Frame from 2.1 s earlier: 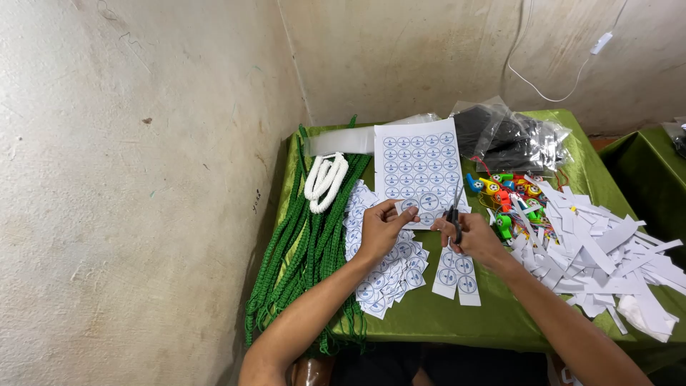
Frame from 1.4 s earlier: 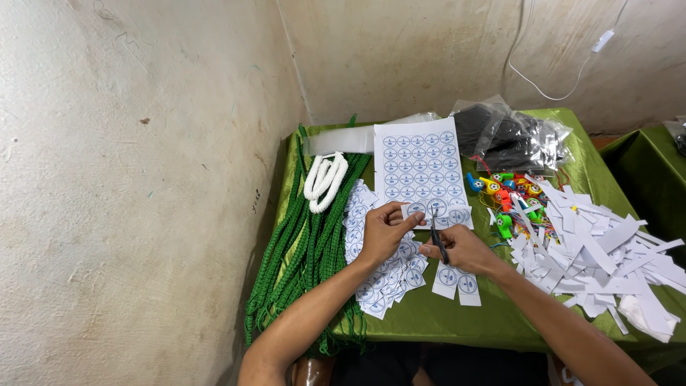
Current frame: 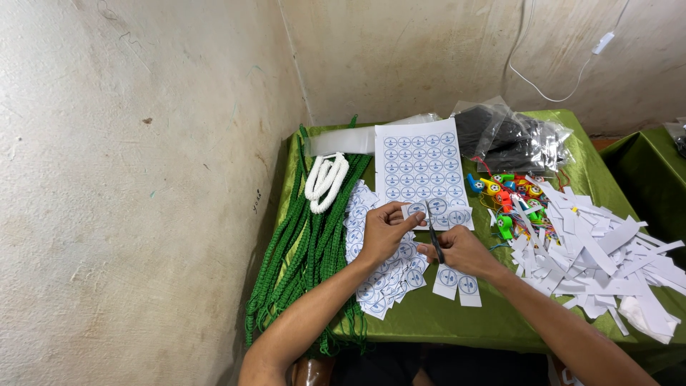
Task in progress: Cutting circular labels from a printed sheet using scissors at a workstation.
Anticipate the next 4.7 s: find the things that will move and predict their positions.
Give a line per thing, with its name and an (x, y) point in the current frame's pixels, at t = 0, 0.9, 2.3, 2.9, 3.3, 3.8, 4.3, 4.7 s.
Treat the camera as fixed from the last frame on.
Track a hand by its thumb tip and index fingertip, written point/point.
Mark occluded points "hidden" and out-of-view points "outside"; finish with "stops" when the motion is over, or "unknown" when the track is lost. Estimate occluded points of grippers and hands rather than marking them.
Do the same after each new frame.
black-handled scissors: (433, 232) (433, 230) (421, 248) (457, 212) (467, 209) (462, 208) (436, 230) (433, 235)
small paper piece with a blue round label: (416, 211) (415, 215) (395, 202) (421, 216) (433, 216) (431, 209) (420, 198) (431, 206)
left hand: (425, 216)/(419, 204) (424, 221)/(419, 209) (401, 203)/(401, 197) (424, 217)/(423, 210) (425, 220)/(422, 214) (419, 217)/(419, 215) (410, 207)/(409, 206) (421, 213)/(419, 213)
right hand: (418, 251)/(430, 267) (417, 249)/(434, 266) (408, 280)/(402, 239) (430, 223)/(433, 217) (442, 216)/(444, 215) (436, 217)/(439, 226) (421, 246)/(433, 257) (421, 254)/(434, 262)

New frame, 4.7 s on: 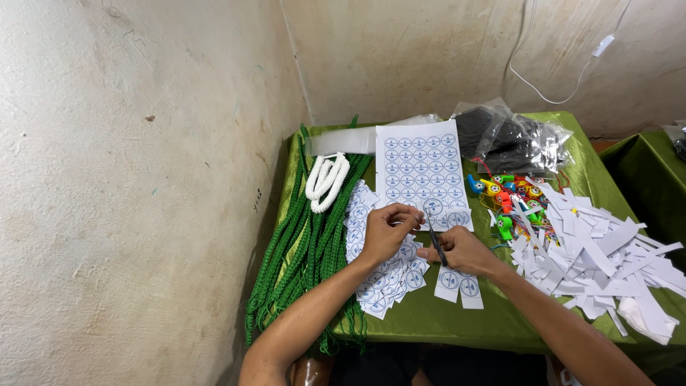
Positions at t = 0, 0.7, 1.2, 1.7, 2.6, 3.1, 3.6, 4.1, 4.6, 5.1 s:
black-handled scissors: (434, 236) (433, 234) (432, 234) (433, 233) (438, 230) (442, 235) (463, 223) (568, 243) (568, 325) (588, 372)
paper strip of blue round labels: (469, 283) (469, 283) (469, 283) (469, 283) (469, 283) (469, 283) (469, 283) (469, 283) (479, 281) (517, 304)
left hand: (423, 214)/(420, 214) (422, 216)/(421, 214) (421, 215)/(420, 214) (422, 218)/(422, 216) (406, 206)/(406, 208) (413, 209)/(412, 211) (431, 237)/(433, 234) (437, 249)/(436, 244) (475, 352)/(482, 304) (474, 344)/(483, 342)
right hand: (422, 254)/(435, 263) (422, 255)/(436, 266) (417, 254)/(435, 269) (417, 253)/(435, 268) (420, 243)/(423, 233) (420, 252)/(421, 241) (438, 229)/(443, 216) (555, 253)/(574, 244) (533, 308)/(539, 309) (549, 348)/(527, 337)

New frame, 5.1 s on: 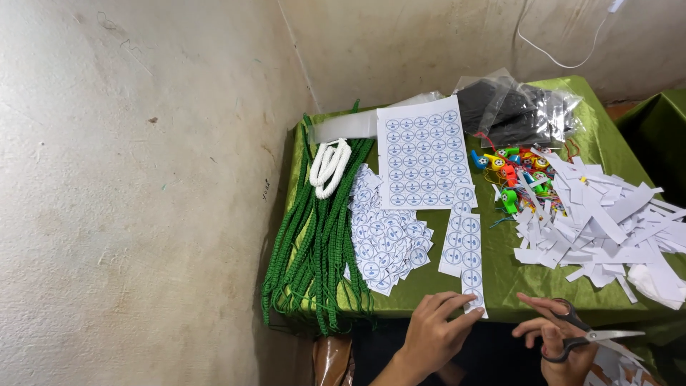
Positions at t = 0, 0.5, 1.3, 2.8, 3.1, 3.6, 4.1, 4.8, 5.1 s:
black-handled scissors: (588, 337) (553, 331) (493, 264) (444, 273) (442, 277) (440, 284) stops
paper strip of blue round labels: (472, 265) (477, 300) (403, 282) (377, 277) (379, 281) (373, 284) (377, 285) stops
left hand: (472, 314)/(480, 312) (472, 347)/(461, 333) (396, 262)/(397, 230) (407, 253)/(403, 242) (412, 255)/(405, 243) (417, 260)/(401, 248) (425, 264)/(410, 257) stops
right hand: (548, 316)/(529, 306) (516, 332)/(495, 319) (452, 273)/(453, 261) (425, 294)/(429, 282) (423, 301)/(429, 295) (428, 306)/(438, 307) stops

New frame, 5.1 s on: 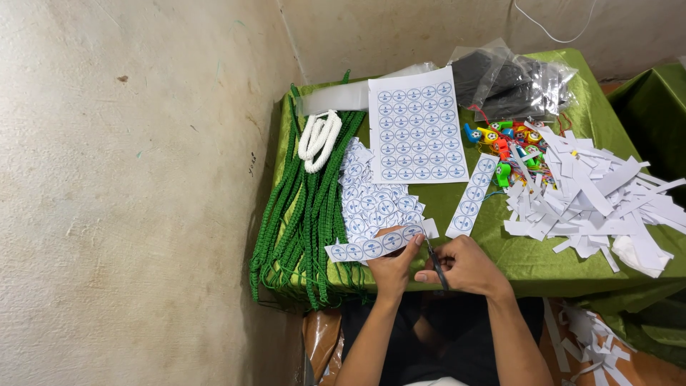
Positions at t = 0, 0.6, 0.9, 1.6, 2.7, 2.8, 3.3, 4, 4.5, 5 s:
black-handled scissors: (431, 251) (430, 249) (430, 249) (432, 248) (457, 275) (478, 281) (544, 279) (479, 229) (436, 256) (432, 257)
small blank paper scrap: (432, 227) (429, 227) (428, 226) (432, 229) (440, 250) (460, 255) hidden hidden hidden hidden
single blue round label: hidden hidden hidden hidden hidden hidden hidden (433, 231) (422, 220) (431, 228)
left hand: (425, 235)/(408, 229) (423, 234)/(408, 227) (422, 235)/(407, 225) (427, 238)/(412, 223) (399, 226)/(398, 221) (399, 226)/(390, 214) (395, 228)/(404, 232) (419, 233)/(419, 234) (408, 233)/(404, 231) (418, 231)/(406, 226)
right hand: (421, 277)/(435, 278) (422, 273)/(440, 280) (420, 273)/(446, 283) (421, 273)/(442, 282) (432, 289)/(442, 259) (450, 291)/(461, 263) (504, 269)/(521, 250) (442, 229)/(445, 229) (420, 277)/(426, 275) (418, 280)/(432, 283)

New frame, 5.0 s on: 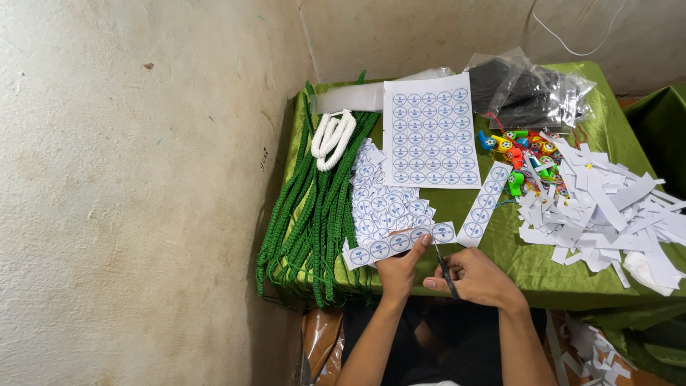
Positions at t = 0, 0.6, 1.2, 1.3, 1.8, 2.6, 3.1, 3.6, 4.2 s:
black-handled scissors: (442, 262) (442, 259) (440, 256) (440, 255) (441, 253) (474, 243) (455, 251) (490, 246) (463, 247)
paper strip of blue round labels: (399, 243) (401, 243) (401, 242) (400, 242) (402, 243) (379, 244) (378, 244) (413, 246) (405, 236)
single blue round label: (444, 233) (445, 231) (444, 229) (444, 229) (447, 233) (431, 253) (424, 238) hidden hidden
single blue round label: hidden hidden hidden hidden hidden hidden hidden (448, 246) (436, 226)
left hand: (430, 235)/(418, 230) (436, 242)/(419, 232) (433, 239)/(413, 223) (431, 239)/(413, 222) (436, 248)/(419, 234) (408, 233)/(412, 234) (407, 234)/(411, 236) (447, 249)/(437, 252) (424, 235)/(425, 236)
right hand: (427, 285)/(441, 288) (429, 281)/(444, 287) (428, 279)/(444, 290) (428, 279)/(446, 291) (429, 277)/(447, 289) (447, 251)/(446, 259) (430, 267)/(427, 252) (456, 252)/(457, 247) (436, 261)/(439, 256)

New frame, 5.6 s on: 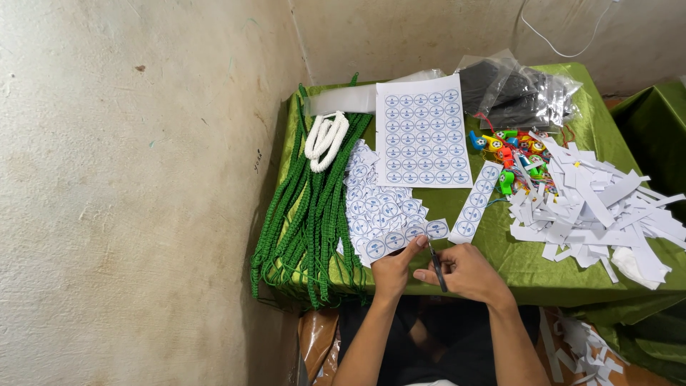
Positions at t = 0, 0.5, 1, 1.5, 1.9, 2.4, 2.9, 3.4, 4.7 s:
black-handled scissors: (434, 256) (434, 256) (432, 254) (434, 253) (434, 250) (479, 240) (414, 257) (420, 259) (421, 256)
paper strip of blue round labels: (403, 238) (403, 238) (401, 238) (403, 241) (401, 239) (373, 240) (367, 246) (376, 241) (384, 227)
single blue round label: (437, 228) (437, 228) (436, 228) (441, 233) (438, 230) (433, 249) hidden hidden hidden
left hand: (427, 240)/(420, 240) (427, 239)/(422, 240) (428, 238)/(422, 240) (438, 235)/(423, 243) (432, 235)/(425, 237) (390, 234)/(397, 240) (385, 239)/(390, 246) (395, 237)/(400, 249) (397, 225)/(394, 227)
right hand: (418, 278)/(435, 282) (418, 276)/(438, 286) (420, 276)/(444, 288) (421, 275)/(441, 287) (420, 271)/(441, 285) (448, 245)/(445, 245) (393, 281)/(406, 265) (397, 279)/(405, 257) (403, 273)/(416, 274)

